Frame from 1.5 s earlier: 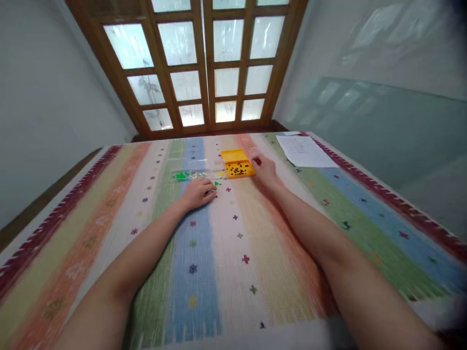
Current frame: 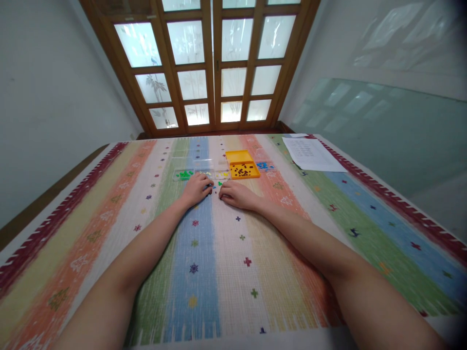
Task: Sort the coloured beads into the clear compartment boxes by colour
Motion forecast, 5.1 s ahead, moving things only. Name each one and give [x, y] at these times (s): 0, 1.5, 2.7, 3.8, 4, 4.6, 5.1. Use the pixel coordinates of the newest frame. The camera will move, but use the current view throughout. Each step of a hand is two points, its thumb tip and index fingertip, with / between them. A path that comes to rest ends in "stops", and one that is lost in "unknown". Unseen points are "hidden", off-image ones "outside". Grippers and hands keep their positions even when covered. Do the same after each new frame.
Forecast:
small black bead: [220, 196] [241, 170] hidden hidden hidden hidden hidden
left hand: [212, 188]/[213, 186] [222, 192]/[224, 191] [207, 190]/[210, 192] [201, 181]/[205, 180] [201, 182]/[205, 181] [204, 185]/[204, 184] [208, 182]/[208, 182]
right hand: [223, 198]/[221, 200] [244, 170]/[241, 171] [227, 188]/[222, 187] [224, 193]/[222, 195] [224, 193]/[223, 195] [250, 167]/[248, 166] [234, 178]/[230, 178]

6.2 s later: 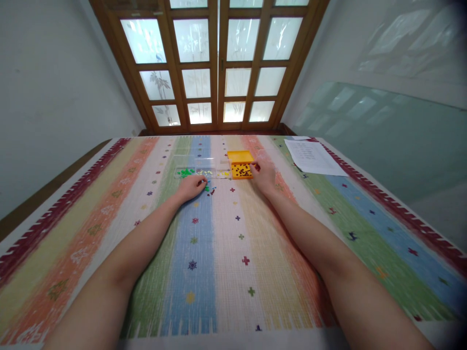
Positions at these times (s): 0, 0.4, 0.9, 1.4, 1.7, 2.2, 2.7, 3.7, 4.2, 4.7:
right hand: [252, 166]/[251, 166] [249, 168]/[247, 169] [238, 175]/[236, 177] [223, 196]/[220, 195] [224, 193]/[226, 195] [254, 165]/[253, 168] [270, 163]/[268, 162] [259, 167]/[255, 166] stops

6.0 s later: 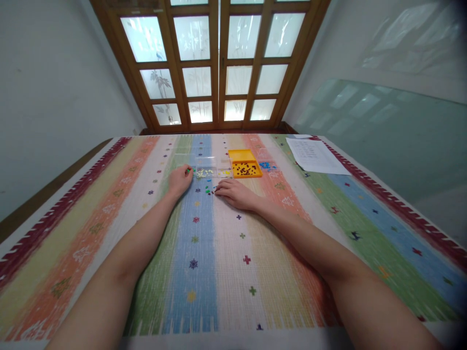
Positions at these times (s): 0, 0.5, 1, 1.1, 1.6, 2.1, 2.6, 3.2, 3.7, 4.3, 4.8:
small black bead: hidden hidden hidden hidden [213, 193] [212, 193] [216, 191] [241, 170] [242, 166] hidden hidden
left hand: [192, 171]/[192, 172] [200, 175]/[201, 175] [201, 176]/[202, 177] [202, 177]/[202, 178] [201, 177]/[203, 179] stops
right hand: [221, 195]/[212, 197] [220, 196]/[211, 195] [233, 181]/[226, 181] [238, 177]/[233, 176] [235, 179]/[230, 178] [218, 202]/[208, 199] [220, 198]/[213, 196] [241, 170]/[238, 167] [242, 170]/[240, 165] [235, 177]/[231, 173] [221, 194]/[216, 191]

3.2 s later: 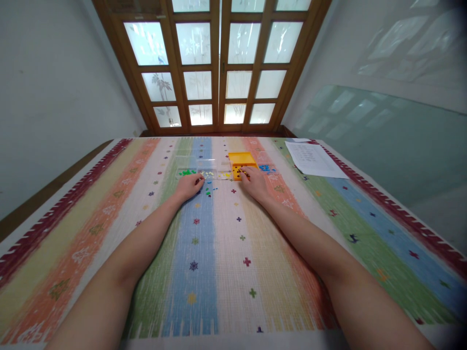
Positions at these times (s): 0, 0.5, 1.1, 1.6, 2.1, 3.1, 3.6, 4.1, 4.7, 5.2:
small green bead: hidden hidden hidden hidden hidden [204, 186] [197, 173] [185, 168] [187, 167] hidden
small blue bead: [217, 189] [217, 189] [217, 189] [218, 189] [237, 177] [264, 165] hidden hidden hidden hidden
left hand: [203, 181]/[203, 183] [203, 181]/[204, 183] [204, 181]/[204, 183] [204, 181]/[204, 184] [205, 183]/[206, 185] [205, 190]/[209, 190] [199, 175]/[199, 174] [184, 169]/[185, 167] [186, 170]/[188, 168] [192, 172]/[195, 172]
right hand: [241, 173]/[238, 170] [242, 173]/[240, 167] [235, 179]/[231, 175] [221, 197]/[216, 193] [238, 179]/[236, 179] [266, 166]/[263, 165] [264, 167]/[260, 166] [260, 167]/[256, 166] [226, 185]/[222, 187] [212, 206]/[206, 201]

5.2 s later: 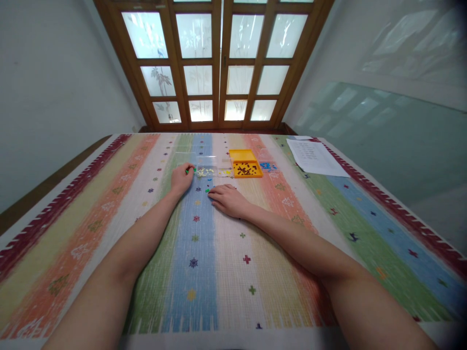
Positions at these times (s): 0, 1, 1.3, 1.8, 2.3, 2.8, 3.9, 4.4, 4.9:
left hand: [192, 169]/[195, 169] [201, 176]/[205, 176] [204, 179]/[207, 179] [208, 180]/[210, 180] [209, 182]/[211, 183] [206, 181]/[210, 180] [204, 176]/[208, 176] [206, 180]/[210, 180] [209, 184]/[215, 182]
right hand: [212, 203]/[206, 199] [241, 173]/[237, 171] [223, 189]/[217, 185] [220, 192]/[211, 191] [237, 174]/[231, 172] [266, 163]/[265, 159] [212, 201]/[205, 190] [217, 191]/[211, 184] [241, 169]/[236, 167]

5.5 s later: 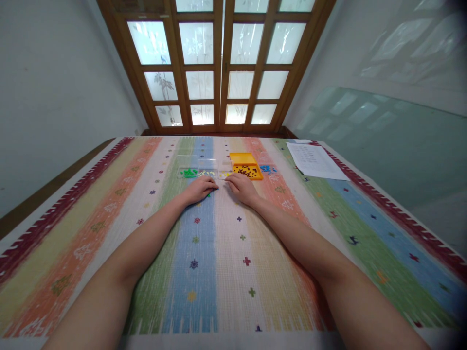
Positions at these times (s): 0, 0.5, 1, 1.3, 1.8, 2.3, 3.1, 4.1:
left hand: [214, 190]/[220, 190] [210, 186]/[214, 187] [212, 189]/[213, 190] [213, 190]/[215, 191] [214, 192]/[216, 192] [214, 192]/[216, 191] [210, 187]/[213, 188] [207, 182]/[209, 182]
right hand: [229, 183]/[224, 182] [221, 195]/[216, 195] [222, 194]/[219, 196] [220, 194]/[219, 193] [220, 194]/[221, 195] [226, 191]/[225, 193] [267, 162]/[265, 162] [217, 197]/[216, 198]

